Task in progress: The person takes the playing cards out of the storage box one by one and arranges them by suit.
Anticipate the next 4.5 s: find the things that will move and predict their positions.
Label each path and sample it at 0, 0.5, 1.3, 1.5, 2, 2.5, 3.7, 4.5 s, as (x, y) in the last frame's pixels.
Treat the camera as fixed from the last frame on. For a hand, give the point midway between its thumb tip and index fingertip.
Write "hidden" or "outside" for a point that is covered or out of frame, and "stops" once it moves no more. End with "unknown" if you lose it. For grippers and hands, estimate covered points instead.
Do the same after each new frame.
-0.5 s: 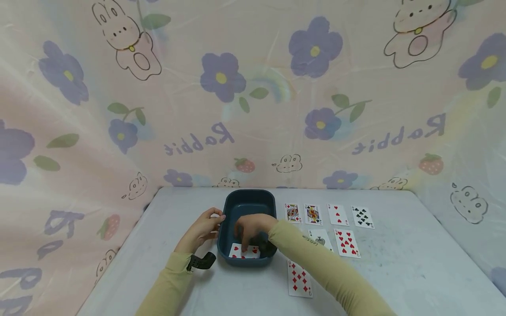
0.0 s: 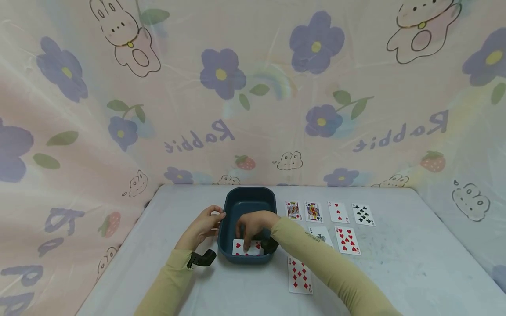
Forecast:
six of hearts playing card: (247, 248) (248, 233) (301, 229) (323, 237) (355, 266) (363, 281) (359, 277) (359, 277)
right hand: (243, 246) (250, 227) (306, 217) (329, 224) (362, 253) (371, 270) (365, 249) (251, 221)

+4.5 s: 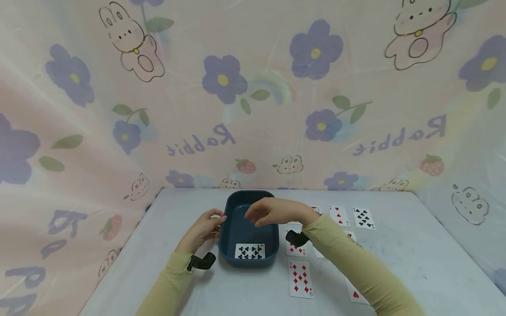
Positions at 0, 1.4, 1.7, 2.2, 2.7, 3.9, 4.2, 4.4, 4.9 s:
ten of clubs playing card: (250, 252) (250, 251) (250, 252) (255, 251) (257, 248) (300, 212) (329, 220) (352, 227) (378, 246)
right hand: (252, 224) (243, 249) (244, 250) (246, 249) (247, 242) (303, 197) (335, 204) (358, 213) (389, 234)

